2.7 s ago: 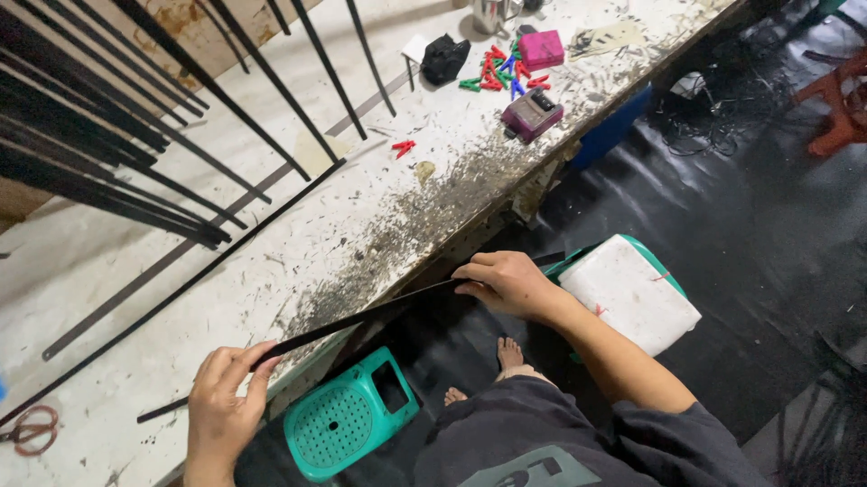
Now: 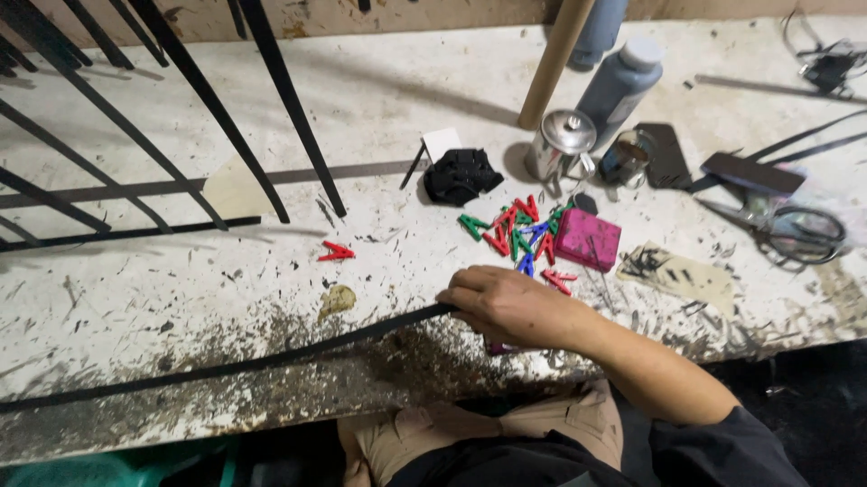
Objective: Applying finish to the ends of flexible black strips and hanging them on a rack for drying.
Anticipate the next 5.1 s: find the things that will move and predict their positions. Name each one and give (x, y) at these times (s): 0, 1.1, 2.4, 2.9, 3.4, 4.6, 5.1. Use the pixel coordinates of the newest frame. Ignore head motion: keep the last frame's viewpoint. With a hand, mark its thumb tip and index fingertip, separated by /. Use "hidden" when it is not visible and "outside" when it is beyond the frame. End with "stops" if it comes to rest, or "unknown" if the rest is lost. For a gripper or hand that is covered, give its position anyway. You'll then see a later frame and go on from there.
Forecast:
long flexible black strip: (251, 364) (379, 431) (352, 429) (351, 430) (360, 439) outside (386, 448)
right hand: (455, 316)/(445, 307) (592, 348)/(589, 332) (596, 318)/(595, 311) (601, 306)/(600, 304) (600, 308)/(593, 297) outside (595, 414)/(589, 412)

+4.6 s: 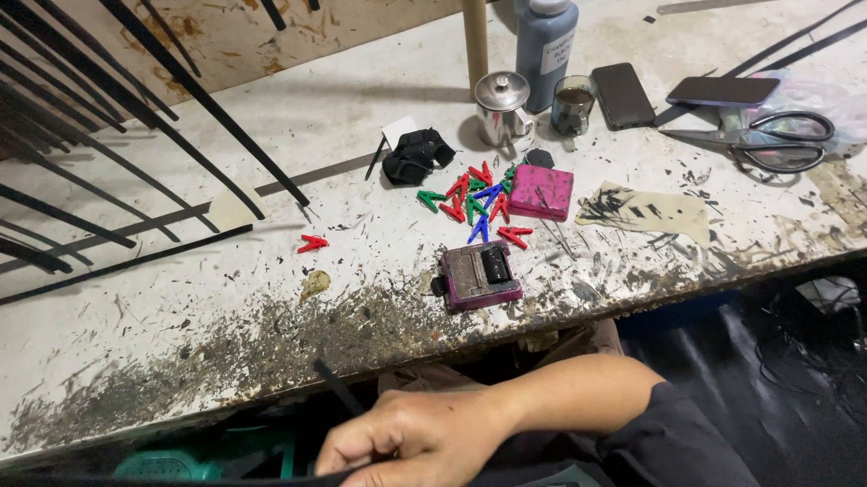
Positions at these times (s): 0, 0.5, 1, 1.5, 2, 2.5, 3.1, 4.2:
long flexible black strip: (251, 482) (246, 371) (218, 292) (226, 259) (251, 337) (219, 311) (256, 310) (257, 297)
right hand: (352, 486)/(331, 485) (458, 335)/(459, 336) (375, 297)/(381, 299) (472, 265)/(468, 267) (509, 268)/(506, 259) (460, 272)/(460, 273) (488, 256)/(485, 262) (502, 268)/(490, 266)

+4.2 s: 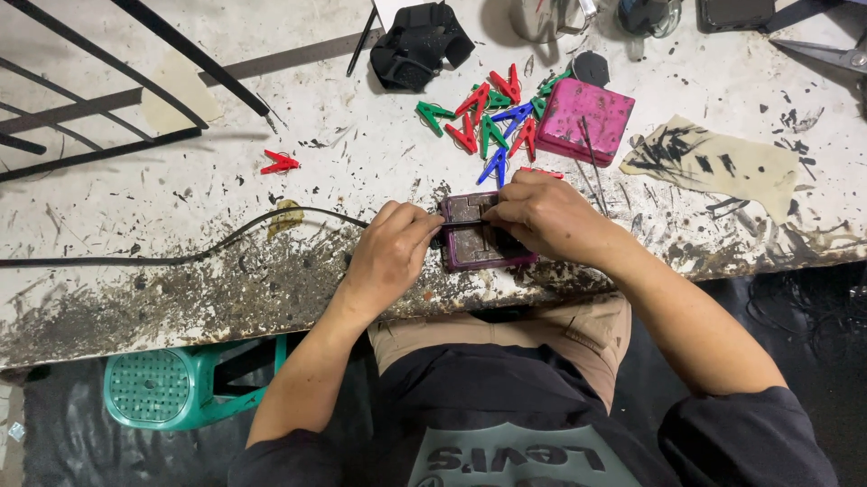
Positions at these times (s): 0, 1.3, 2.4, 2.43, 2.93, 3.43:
long flexible black strip: (176, 260) (193, 236) (195, 235) (196, 234) (263, 233) (354, 241)
left hand: (431, 225)/(439, 226) (463, 229)/(470, 225) (488, 233)/(504, 225) (487, 232)/(503, 226) (481, 235)/(495, 230) (481, 237)/(504, 217)
right hand: (508, 225)/(493, 223) (539, 226)/(526, 221) (544, 221)/(532, 215) (546, 220)/(535, 215) (596, 207)/(599, 201) (680, 184)/(675, 179)

